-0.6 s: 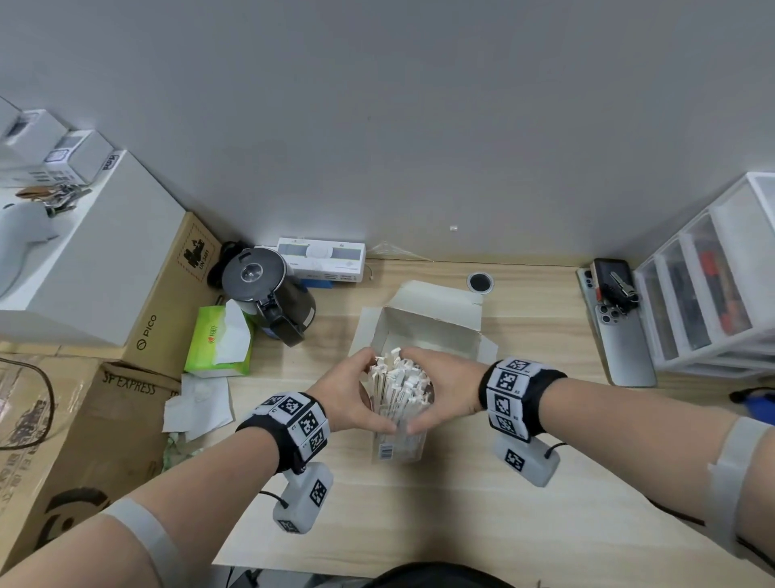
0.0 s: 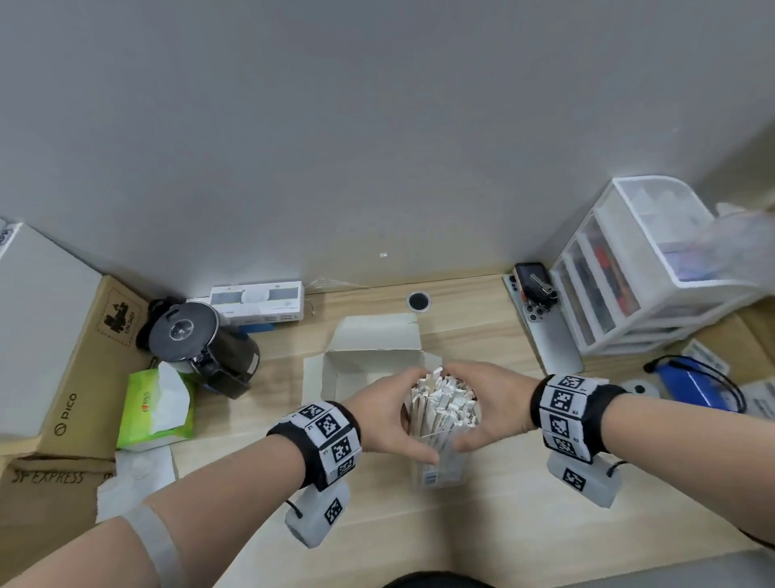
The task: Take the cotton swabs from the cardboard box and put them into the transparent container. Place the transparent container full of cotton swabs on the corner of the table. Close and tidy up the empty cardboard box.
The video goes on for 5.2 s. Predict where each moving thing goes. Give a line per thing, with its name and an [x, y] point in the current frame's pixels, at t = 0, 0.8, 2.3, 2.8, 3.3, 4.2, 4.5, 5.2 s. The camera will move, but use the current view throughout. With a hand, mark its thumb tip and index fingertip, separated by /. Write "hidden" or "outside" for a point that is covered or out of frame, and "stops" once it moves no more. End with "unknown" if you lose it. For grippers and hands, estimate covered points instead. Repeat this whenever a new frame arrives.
transparent container of cotton swabs: [440, 424] [472, 279] [453, 274] stops
white cardboard box: [371, 373] [371, 373] [378, 381] [374, 378] [378, 368] [381, 365] [377, 358] [375, 358]
left hand: [439, 456]/[435, 378] [468, 304]/[454, 271] [326, 375]/[314, 384] [334, 377]/[320, 370] [334, 350]/[317, 330] [349, 400]/[331, 348] [350, 379]/[335, 343] [340, 377]/[330, 360]
right hand: [450, 443]/[430, 374] [475, 303]/[469, 268] [421, 368]/[441, 344] [421, 362]/[430, 352] [412, 336]/[426, 312] [415, 391]/[415, 339] [412, 378]/[415, 339] [418, 368]/[423, 339]

